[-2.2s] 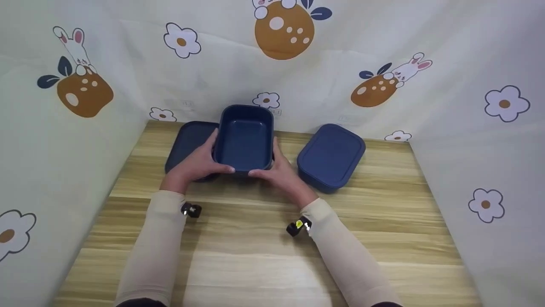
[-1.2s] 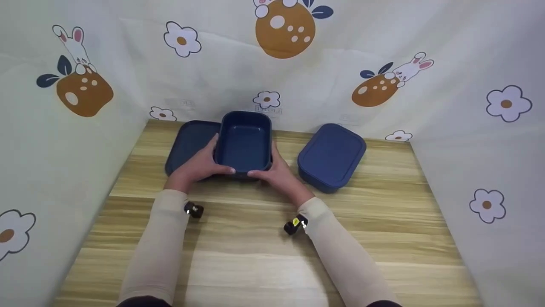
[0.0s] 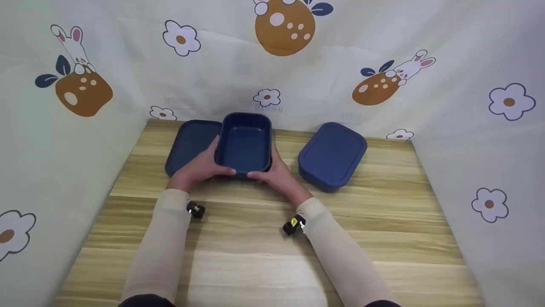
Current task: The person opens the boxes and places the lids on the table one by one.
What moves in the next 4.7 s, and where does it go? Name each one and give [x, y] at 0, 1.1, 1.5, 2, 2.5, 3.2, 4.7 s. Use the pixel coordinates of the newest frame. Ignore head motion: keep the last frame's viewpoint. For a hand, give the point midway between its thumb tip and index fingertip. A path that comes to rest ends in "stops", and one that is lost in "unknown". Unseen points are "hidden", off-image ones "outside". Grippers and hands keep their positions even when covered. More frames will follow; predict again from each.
left hand: [223, 155] [222, 142] [258, 160] [293, 166] [308, 160] [311, 157] [316, 161]
right hand: [255, 157] [275, 181] [307, 191] [343, 182] [345, 177] [340, 172] [337, 170]

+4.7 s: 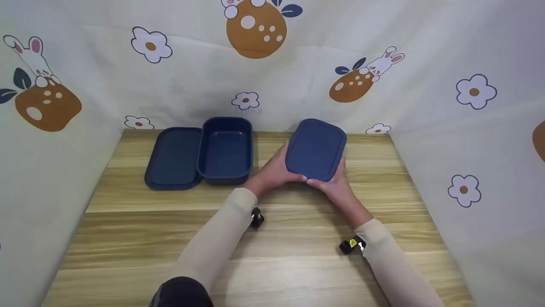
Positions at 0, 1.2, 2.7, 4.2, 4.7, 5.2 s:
blue rectangular box: [313, 159] [307, 168] [296, 178] [289, 187] stops
blue box lid: [316, 150] [308, 159] [296, 168] [290, 178] [290, 179] [288, 182]
left hand: [299, 160] [289, 170] [277, 185] [266, 197] [265, 200] [266, 204]
right hand: [320, 168] [317, 176] [310, 187] [305, 197] stops

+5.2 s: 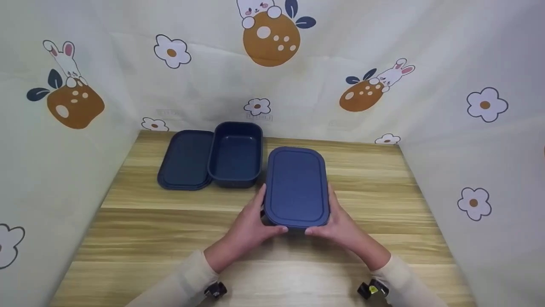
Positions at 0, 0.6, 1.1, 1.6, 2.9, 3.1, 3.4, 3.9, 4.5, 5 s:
right hand: [312, 206] [310, 210] [310, 211] [310, 211] [306, 214] [297, 226] [289, 231] stops

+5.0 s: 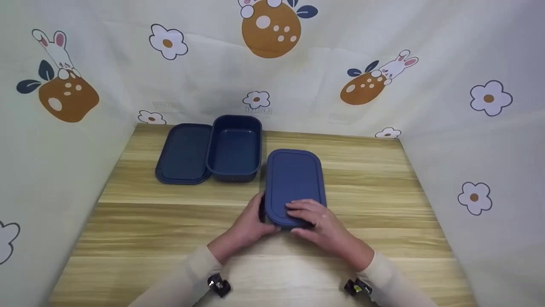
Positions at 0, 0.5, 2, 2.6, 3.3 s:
blue box lid: [295, 187] [295, 187] [298, 180] [308, 170] [323, 160]
right hand: [285, 225] [282, 225] [289, 212] [309, 196] [334, 181]

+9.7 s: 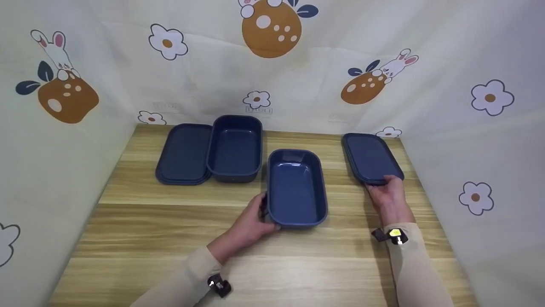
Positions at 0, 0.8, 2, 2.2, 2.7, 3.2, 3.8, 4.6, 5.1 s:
blue rectangular box: [296, 188] [296, 187] [296, 188] [297, 188] [297, 188] [296, 187] [296, 187] [303, 177] [313, 167]

